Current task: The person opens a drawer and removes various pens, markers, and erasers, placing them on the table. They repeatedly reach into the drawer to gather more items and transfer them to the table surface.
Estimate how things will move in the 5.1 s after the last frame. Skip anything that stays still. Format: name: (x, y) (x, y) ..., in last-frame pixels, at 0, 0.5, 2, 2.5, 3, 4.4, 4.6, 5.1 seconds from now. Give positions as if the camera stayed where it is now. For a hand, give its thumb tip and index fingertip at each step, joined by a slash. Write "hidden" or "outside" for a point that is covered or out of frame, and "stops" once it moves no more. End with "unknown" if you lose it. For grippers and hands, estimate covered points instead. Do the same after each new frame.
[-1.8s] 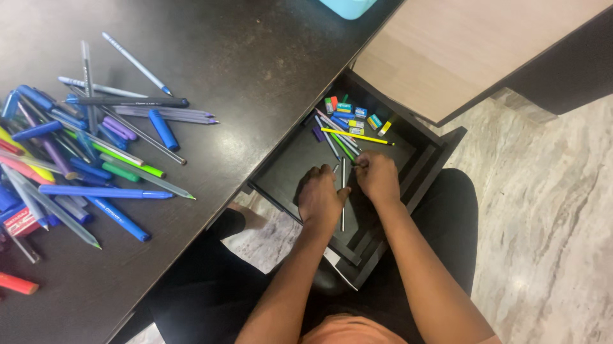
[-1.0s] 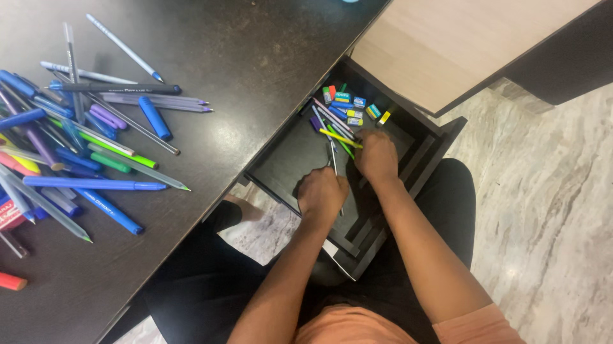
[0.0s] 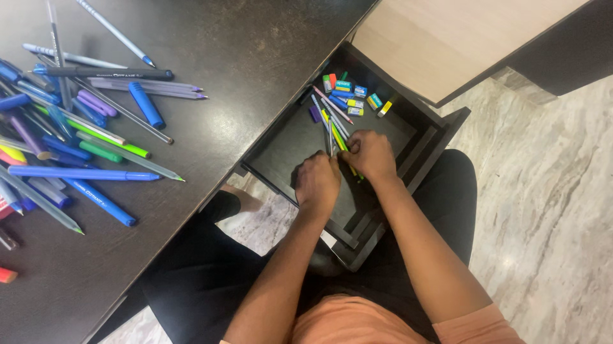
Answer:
yellow pencil: (339, 140) (338, 141) (340, 150) (347, 113) (350, 118) (45, 109) stops
neon green pencil: (345, 153) (346, 157) (348, 151) (353, 118) (358, 119) (92, 99) (107, 90) (142, 70)
black and white striped pencil: (331, 143) (332, 150) (337, 136) (340, 107) (346, 134) hidden hidden (56, 107)
left hand: (336, 157)/(328, 165) (334, 164)/(327, 167) (335, 145)/(334, 143) (338, 129)/(350, 120) (323, 95)/(351, 93) outside outside (40, 57)/outside
right hand: (343, 156)/(350, 146) (340, 162)/(356, 155) (345, 145)/(343, 154) (349, 142)/(348, 122) (403, 105)/(360, 89) outside outside outside

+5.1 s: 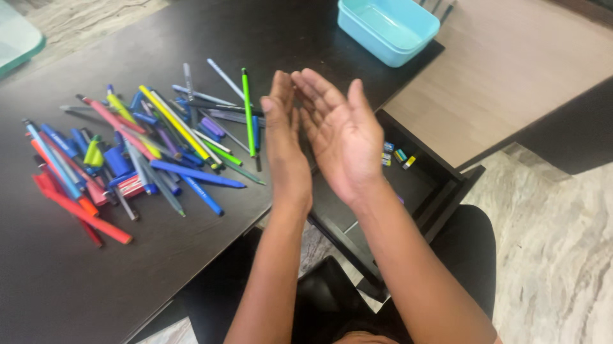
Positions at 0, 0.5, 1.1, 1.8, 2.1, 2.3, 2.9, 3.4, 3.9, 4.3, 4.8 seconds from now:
bunch of grey-blue pencils and pen caps: (375, 167) (375, 167) (388, 180) (381, 174) (385, 165) (382, 156) (370, 158) (372, 159) (369, 165) (366, 168) (372, 176)
left hand: (263, 101)/(278, 73) (381, 138)/(382, 125) (378, 219)/(368, 208) (375, 173)/(360, 163) (377, 167)/(361, 148) (370, 169)/(359, 155) (363, 174)/(352, 155) (359, 172)/(352, 167) (364, 173)/(353, 165) (356, 169)/(351, 169) (366, 170)/(368, 178)
right hand: (364, 79)/(303, 71) (423, 131)/(399, 128) (395, 199)/(404, 187) (395, 195)/(402, 189) (400, 182)/(404, 178) (397, 163)/(401, 157) (374, 165)/(387, 150) (372, 167)/(385, 151) (369, 171)/(382, 164) (372, 174)/(381, 174) (378, 170)/(376, 180)

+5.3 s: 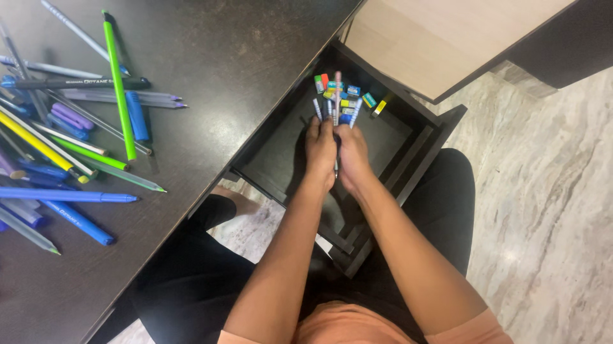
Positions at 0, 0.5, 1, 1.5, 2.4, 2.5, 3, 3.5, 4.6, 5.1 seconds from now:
bunch of grey-blue pencils and pen caps: (336, 117) (351, 114) (360, 87) (314, 139) (307, 156) (309, 155) (312, 155) (330, 142) (46, 55) outside
pink striped pencil: (337, 97) (369, 74) (376, 43) (357, 142) (345, 207) (344, 201) (330, 132) (342, 145) (73, 65) hidden
left hand: (327, 118)/(332, 111) (313, 89)/(344, 77) (296, 55)/(357, 38) (303, 120)/(316, 118) (286, 134)/(314, 132) (286, 134)/(314, 132) (290, 130)/(317, 129) (306, 121)/(334, 115) outside outside
right hand: (337, 128)/(329, 121) (381, 102)/(350, 92) (400, 75)/(356, 56) (328, 123)/(304, 127) (344, 180)/(354, 168) (344, 178)/(351, 163) (327, 133)/(327, 122) (353, 127)/(343, 105) outside outside

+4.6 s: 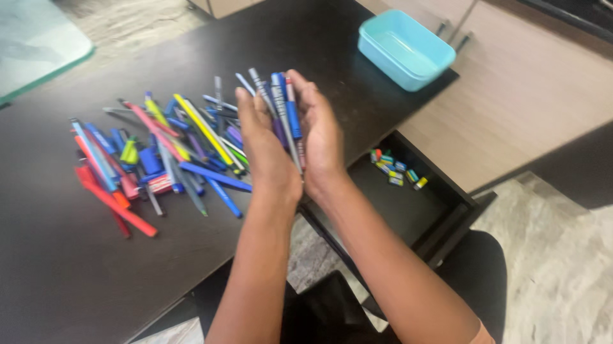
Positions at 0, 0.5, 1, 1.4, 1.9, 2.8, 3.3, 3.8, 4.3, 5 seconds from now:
bunch of grey-blue pencils and pen caps: (281, 113) (214, 120) (223, 139) stops
pink striped pencil: (295, 119) hidden hidden hidden (230, 140) stops
bunch of small colorful erasers: (397, 170) (397, 170) (397, 170) (397, 170) (397, 170) (395, 169) (388, 170) (398, 185) (386, 213) (379, 214)
left hand: (238, 93)/(283, 77) (159, 94)/(183, 90) (170, 94)/(179, 83) (235, 102)/(248, 76) (395, 160)/(408, 159) (379, 199)/(379, 199) (375, 198)/(375, 198) (372, 199)/(372, 198) (370, 210)/(366, 194) (367, 209)/(367, 193)
right hand: (316, 86)/(286, 72) (224, 79)/(206, 82) (252, 75)/(223, 72) (332, 80)/(297, 69) (435, 159)/(422, 157) (410, 183)/(409, 165) (396, 180)/(398, 171) (375, 195)/(379, 168) (416, 204)/(411, 183) (389, 223)/(387, 197)

